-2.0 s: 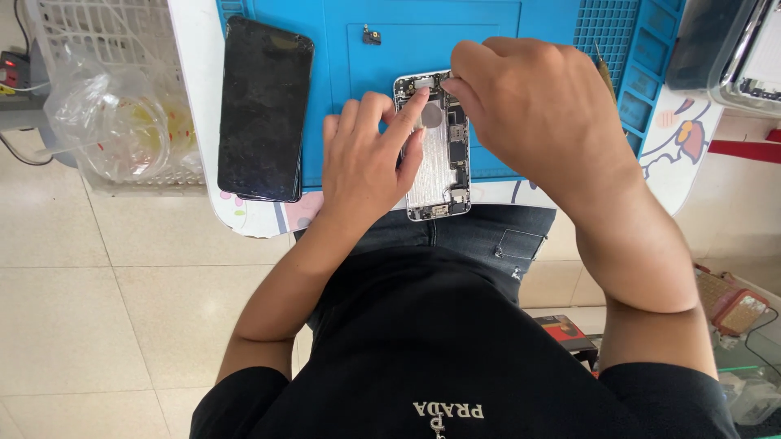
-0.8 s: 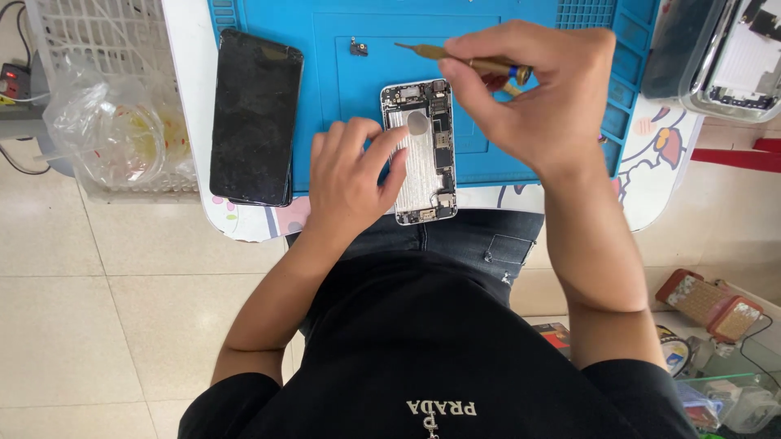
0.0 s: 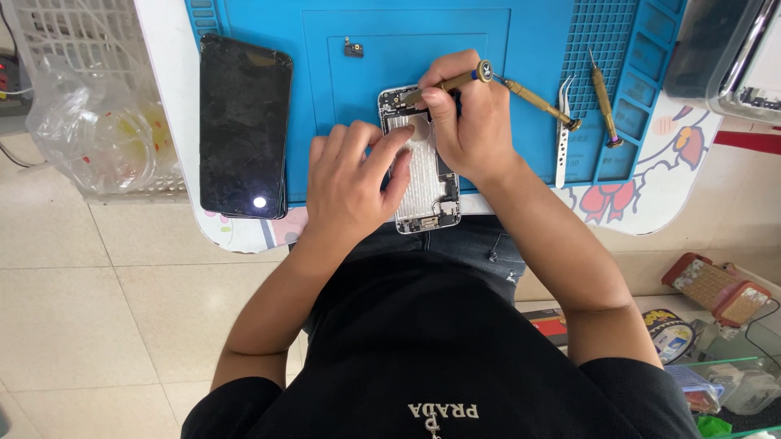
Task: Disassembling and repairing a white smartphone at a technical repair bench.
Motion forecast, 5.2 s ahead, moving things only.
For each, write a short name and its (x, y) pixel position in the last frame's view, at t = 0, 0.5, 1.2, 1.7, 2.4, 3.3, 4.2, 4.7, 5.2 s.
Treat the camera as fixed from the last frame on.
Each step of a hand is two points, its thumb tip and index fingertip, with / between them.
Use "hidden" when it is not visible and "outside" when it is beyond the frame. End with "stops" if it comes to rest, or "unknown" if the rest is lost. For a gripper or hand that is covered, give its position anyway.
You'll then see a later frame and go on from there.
brass precision screwdriver with blue band: (449, 84) (449, 82) (448, 84) (416, 89) hidden (629, 93) (643, 96) stops
left hand: (409, 154)/(411, 130) (410, 155)/(410, 133) (411, 157)/(412, 133) (410, 163)/(413, 135) (410, 168)/(409, 145) (416, 168)/(422, 149) (407, 154)/(408, 138) stops
right hand: (426, 86)/(438, 84) (426, 84)/(436, 87) (422, 87)/(434, 84) (382, 111)/(413, 80) (423, 122)/(420, 104) (635, 123)/(629, 105) (420, 144)/(412, 116) (416, 137)/(410, 108) (420, 133)/(410, 112)

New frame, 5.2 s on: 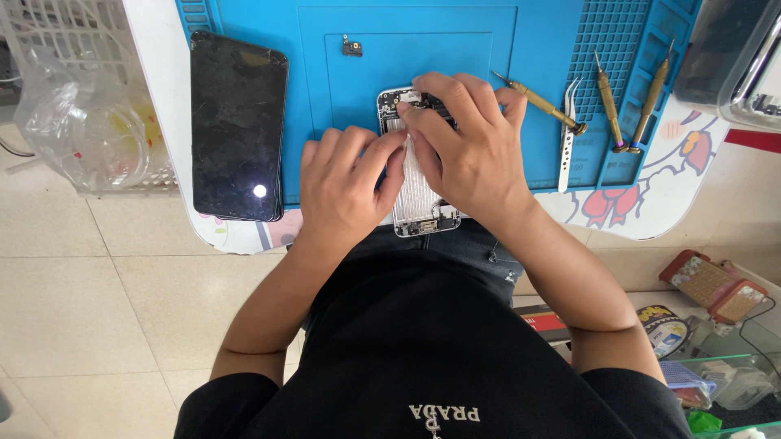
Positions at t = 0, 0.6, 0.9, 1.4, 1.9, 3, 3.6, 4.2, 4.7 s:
left hand: (399, 149)/(401, 134) (400, 147)/(401, 132) (399, 143)/(399, 128) (399, 147)/(400, 132) (399, 148)/(399, 133) (400, 146)/(401, 131) (400, 148)/(398, 123) (402, 150)/(403, 106) (402, 150)/(398, 106)
right hand: (415, 132)/(404, 111) (414, 134)/(405, 111) (420, 137)/(401, 109) (422, 136)/(400, 111) (420, 138)/(409, 112) (424, 137)/(410, 110) (423, 139)/(412, 115) (434, 129)/(422, 104) (434, 132)/(420, 110)

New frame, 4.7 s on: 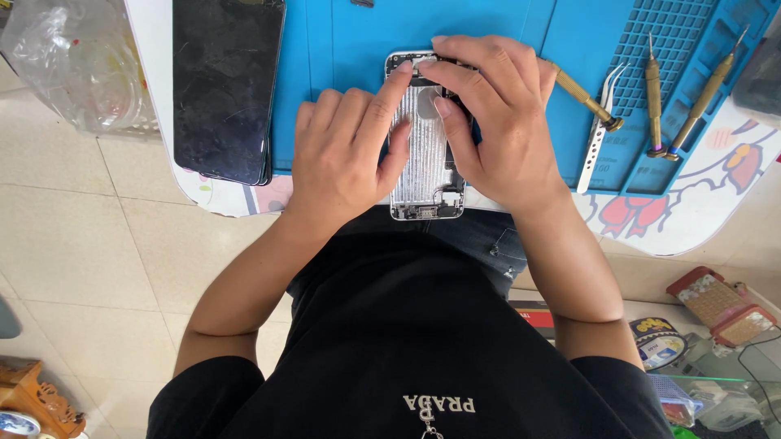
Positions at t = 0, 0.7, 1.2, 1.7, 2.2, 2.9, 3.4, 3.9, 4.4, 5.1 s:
left hand: (406, 120)/(405, 67) (401, 119)/(411, 72) (400, 113)/(401, 65) (393, 113)/(398, 66) (399, 113)/(400, 69) (396, 116)/(405, 69) (399, 115)/(407, 72) (405, 119)/(405, 75) (399, 121)/(398, 76) (390, 119)/(384, 101)
right hand: (444, 103)/(430, 75) (442, 106)/(430, 82) (438, 106)/(419, 78) (431, 105)/(415, 79) (430, 99)/(414, 79) (449, 96)/(429, 58) (452, 106)/(431, 63) (449, 107)/(431, 67) (434, 104)/(427, 68) (363, 13)/outside

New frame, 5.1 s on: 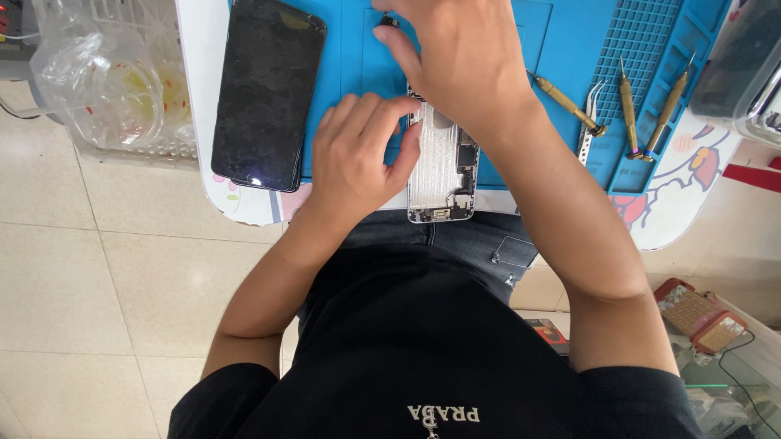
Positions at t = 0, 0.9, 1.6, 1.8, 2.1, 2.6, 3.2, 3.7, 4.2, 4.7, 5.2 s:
small dark metal phone bracket: (388, 21) (396, 22) (413, 33) (416, 34) (419, 48) (420, 66) (424, 67) (433, 85) (440, 75) (436, 73) (435, 69)
left hand: (417, 125)/(415, 108) (420, 125)/(416, 108) (395, 105)/(388, 86) (356, 66)/(356, 47) (400, 62)/(391, 36) (420, 72)/(412, 40) (419, 81)/(407, 57) (433, 96)/(414, 74) (433, 85)/(426, 53) (434, 77)/(424, 60) (431, 82)/(424, 59)
right hand: (395, 37)/(389, 9) (395, 34)/(408, 15) (419, 40)/(430, 31) (421, 39)/(429, 22) (422, 46)/(436, 13) (421, 56)/(441, 28) (451, 66)/(459, 25) (440, 86)/(442, 71) (456, 68)/(462, 60) (444, 73)/(451, 69) (442, 72)/(448, 69)

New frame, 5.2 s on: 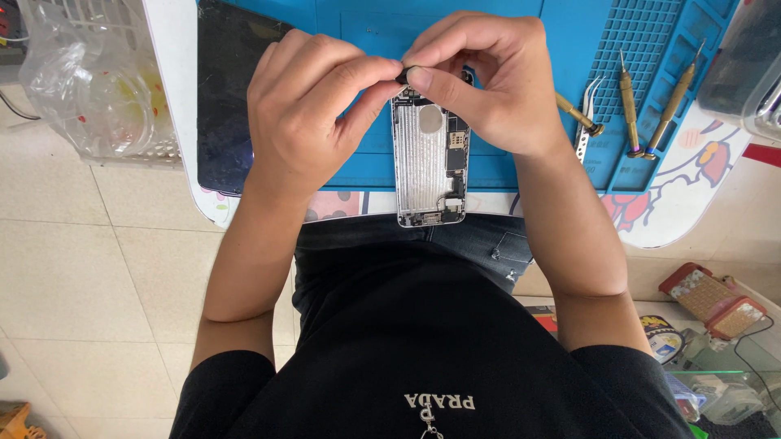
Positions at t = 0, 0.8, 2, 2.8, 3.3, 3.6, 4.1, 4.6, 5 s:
left hand: (401, 89)/(389, 68) (399, 97)/(390, 74) (385, 127)/(388, 102) (396, 131)/(397, 108) (397, 131)/(397, 110) (396, 131)/(396, 109) (388, 130)/(390, 85) stops
right hand: (415, 77)/(422, 73) (413, 82)/(414, 67) (420, 90)/(423, 79) (428, 97)/(417, 87) (424, 106)/(408, 92) (423, 106)/(406, 94) (420, 101)/(408, 91) (440, 104)/(421, 90) (438, 109)/(421, 96)

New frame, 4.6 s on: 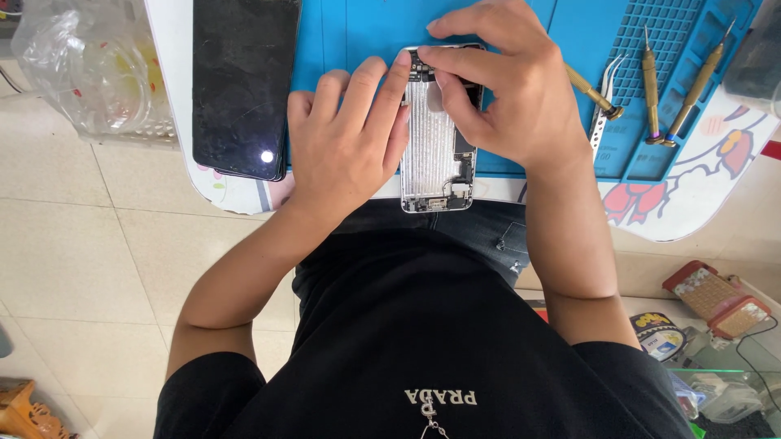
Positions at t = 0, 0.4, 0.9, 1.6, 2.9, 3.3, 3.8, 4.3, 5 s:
brass precision screwdriver with blue band: (698, 85) (698, 85) (698, 85) (698, 85) (698, 85) (687, 95) (699, 141) (638, 147) (509, 58)
left hand: (400, 109)/(400, 58) (399, 109)/(405, 56) (399, 110)/(405, 58) (434, 131)/(451, 91) (442, 148)/(463, 140) (442, 151)/(464, 143) (439, 151)/(460, 143) (439, 150)/(466, 142) (442, 153)/(469, 140)
right hand: (454, 77)/(433, 60) (451, 82)/(433, 66) (447, 70)/(439, 62) (592, 112)/(610, 92) (655, 134)/(658, 137) (663, 132)/(703, 112) (731, 155)/(697, 139) (599, 155)/(610, 131) (510, 59)/(516, 37)

